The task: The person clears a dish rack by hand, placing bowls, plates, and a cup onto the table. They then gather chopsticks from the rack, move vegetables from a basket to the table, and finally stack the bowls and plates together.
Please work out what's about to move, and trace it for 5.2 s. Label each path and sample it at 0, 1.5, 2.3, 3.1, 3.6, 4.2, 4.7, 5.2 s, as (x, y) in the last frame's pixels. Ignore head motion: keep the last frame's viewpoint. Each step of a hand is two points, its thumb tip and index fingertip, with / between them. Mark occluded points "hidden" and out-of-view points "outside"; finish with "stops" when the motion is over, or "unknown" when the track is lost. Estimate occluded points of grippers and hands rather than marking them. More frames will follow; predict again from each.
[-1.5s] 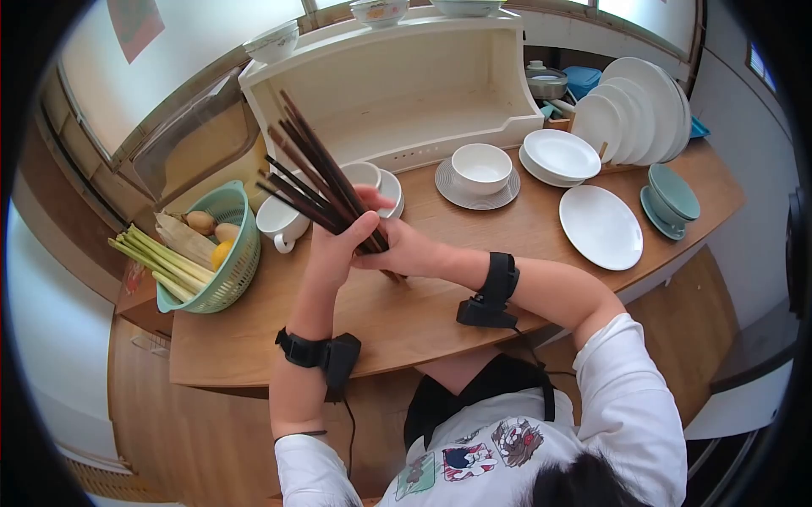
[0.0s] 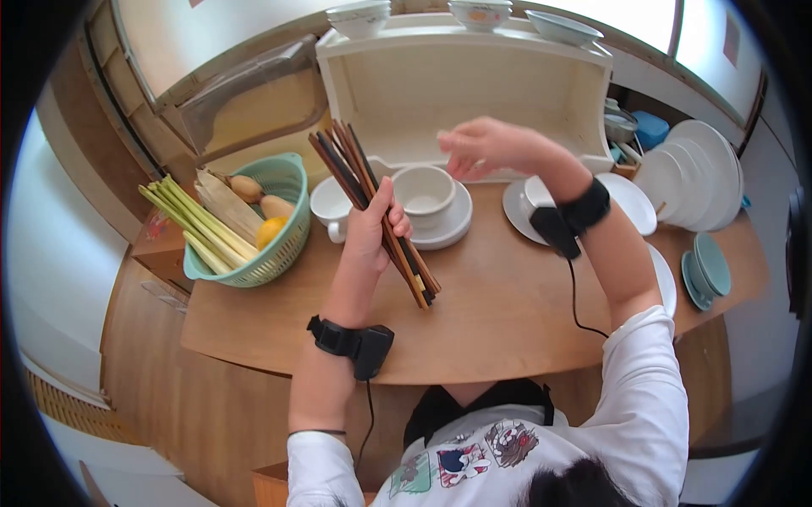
bundle of dark wooden chopsticks: (377, 213) (481, 233) (474, 235) (486, 244) (492, 241) (524, 222) (498, 229) (497, 222)
black chopsticks with gold bands: hidden (493, 206) (503, 234) (494, 277) stops
left hand: (384, 179)/(387, 205) (505, 237)/(511, 232) (497, 239)/(496, 235) (504, 248)/(510, 242) (499, 237)/(512, 244) (490, 234)/(490, 251) (490, 217)/(507, 245) (480, 219)/(498, 218)
right hand: (440, 143)/(447, 160) (505, 264)/(492, 264) (525, 265)/(530, 258) (509, 266)/(512, 261) (506, 273)/(505, 261) (521, 255)/(516, 261) (510, 276)/(497, 287) (502, 276)/(495, 275)

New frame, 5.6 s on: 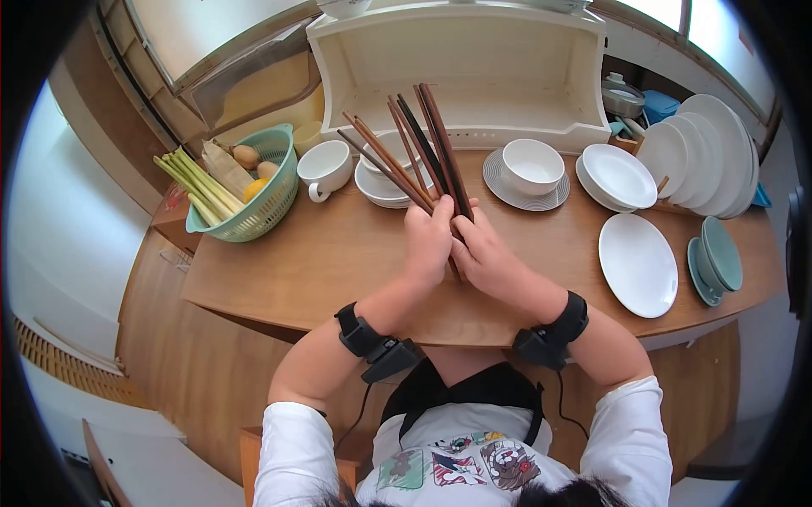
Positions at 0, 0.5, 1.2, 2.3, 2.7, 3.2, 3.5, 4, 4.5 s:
bundle of dark wooden chopsticks: (441, 171) (472, 175) (469, 181) (437, 132) (489, 149) (533, 123) (627, 125) (694, 281) (684, 258)
small bunch of brown chopsticks: (393, 167) (348, 230) (297, 241) (303, 237) stops
left hand: (446, 195)/(456, 189) (368, 232)/(366, 231) (308, 238)/(296, 227) (481, 139)/(480, 156) (533, 179)/(522, 185) (456, 237)/(494, 219) (459, 239)/(484, 228) stops
right hand: (451, 240)/(446, 217) (473, 221)/(457, 217) (473, 222)/(459, 220) (468, 221)/(490, 181) (498, 194)/(507, 169) (517, 175)/(518, 175) (610, 179)/(608, 186) (689, 309)/(691, 313) (676, 282)/(679, 282)

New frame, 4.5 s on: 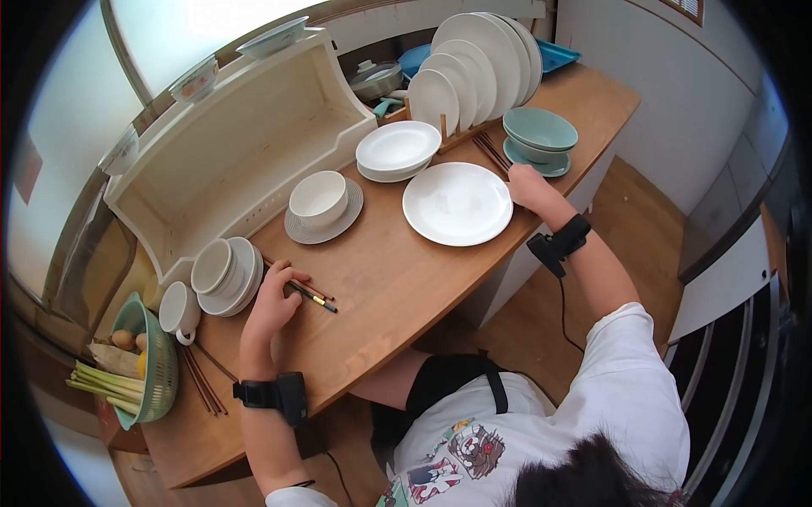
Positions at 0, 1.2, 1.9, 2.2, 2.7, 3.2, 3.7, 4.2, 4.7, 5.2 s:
yellow lemon: (141, 364) (141, 364) (133, 347) (130, 340) (174, 299) (170, 307) stops
lotus root: (132, 341) (132, 341) (132, 341) (132, 341) (132, 341) (129, 335) (98, 263) (208, 354) (210, 364) (214, 344)
left hand: (295, 299)/(305, 279) (240, 267)/(240, 249) (147, 345)/(143, 364) (128, 330)/(123, 341) (156, 285)/(142, 290) (149, 328)/(148, 337) (119, 273)/(100, 270) (212, 360)/(187, 345) (212, 367)/(201, 359) (232, 360)/(204, 343)
right hand: (509, 186)/(514, 183) (477, 167)/(472, 146) (301, 218)/(298, 224) (308, 215)/(308, 219) (306, 226)/(307, 229) (301, 238)/(303, 240) (300, 240)/(303, 241) (301, 244)/(306, 247) stops

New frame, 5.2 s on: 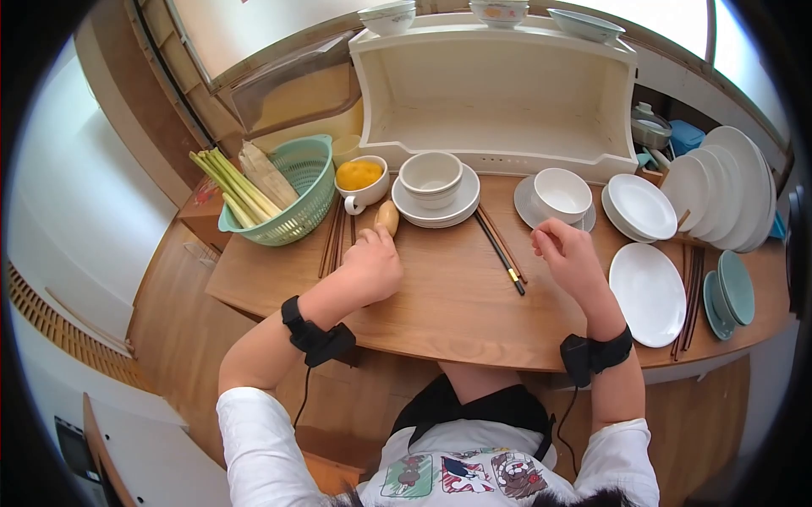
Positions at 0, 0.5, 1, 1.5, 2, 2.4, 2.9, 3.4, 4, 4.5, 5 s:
lotus root: (382, 236) (370, 247) stops
bunch of green stalks: (237, 188) (237, 188) (238, 184) (245, 183) (234, 179) (275, 106) (565, 162) (715, 283) (725, 302) (773, 288) (751, 291)
left hand: (389, 262)/(373, 229) (324, 186)/(310, 172) (262, 191)/(251, 200) (270, 187)/(269, 194) (251, 172)/(239, 179) (304, 118)/(276, 105) (547, 243)/(558, 197) (686, 342)/(694, 281) (677, 346)/(693, 311) (583, 268)/(581, 250) (527, 266)/(515, 252)

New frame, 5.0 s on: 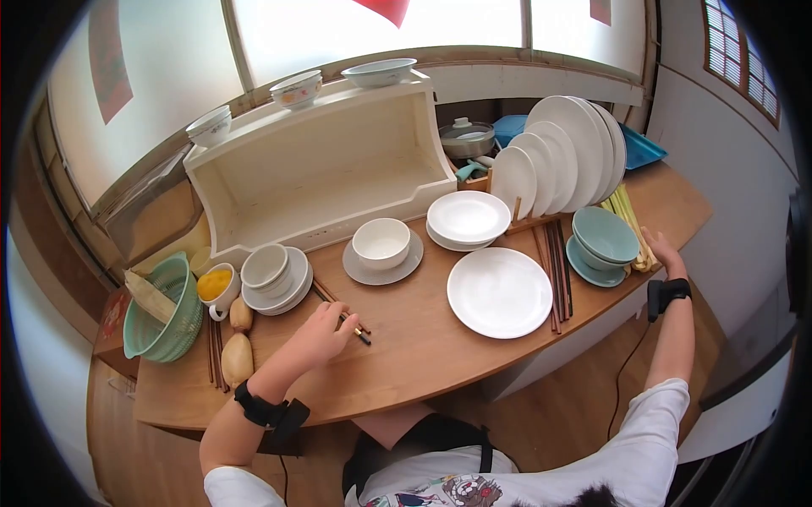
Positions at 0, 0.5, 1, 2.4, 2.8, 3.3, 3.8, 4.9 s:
large pale blue bowl: (378, 72) (378, 72) (378, 72) (379, 72) (378, 49) (390, 208) (392, 319) (392, 320)
left hand: (354, 319)/(345, 310) (330, 296)/(330, 301) (319, 293)/(325, 301) (321, 296)/(326, 303) (325, 299)/(327, 299) (330, 307)/(332, 307) (319, 295)/(319, 311) (318, 294)/(319, 305)
right hand: (643, 229)/(655, 235) (559, 331)/(550, 325) (411, 444)/(402, 461) (364, 81)/(381, 71) (362, 61)/(390, 56) (416, 240)/(426, 222) (423, 359)/(426, 336) (282, 105)/(301, 83)

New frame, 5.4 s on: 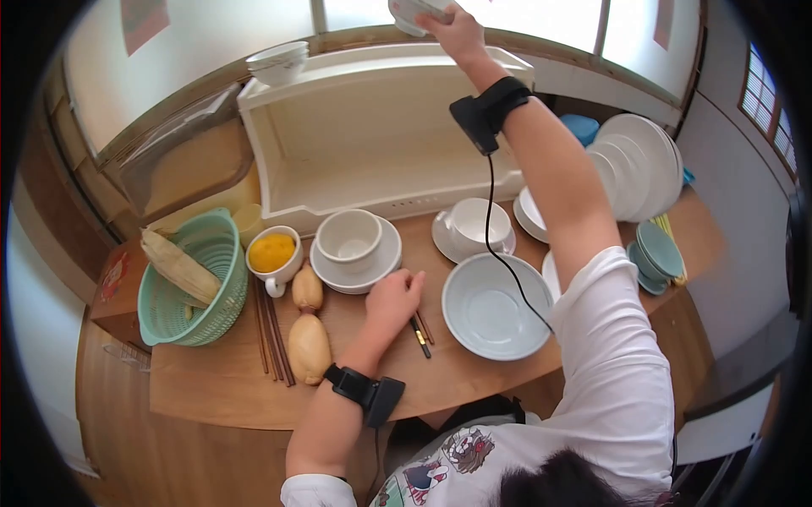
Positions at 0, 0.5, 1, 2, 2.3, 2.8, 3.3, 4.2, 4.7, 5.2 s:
white floral bowl: (421, 6) (594, 149) (597, 259) (601, 263) (576, 270) (506, 301) (501, 311) stops
bluish white floral bowl: (415, 20) (580, 172) (586, 281) (589, 274) stops
stack of white patterned bowls: (278, 63) (278, 63) (278, 63) (278, 63) (278, 63) (278, 63) (278, 63) (278, 55) (371, 130) (518, 281)
right hand: (418, 21)/(439, 19) (603, 191)/(612, 183) (595, 295)/(609, 287) (612, 293)/(620, 286) (593, 312)/(599, 298) (534, 335)/(537, 320) (415, 123)/(423, 42) (270, 70)/(289, 53) (418, 61)/(419, 37) (541, 322)/(552, 300)

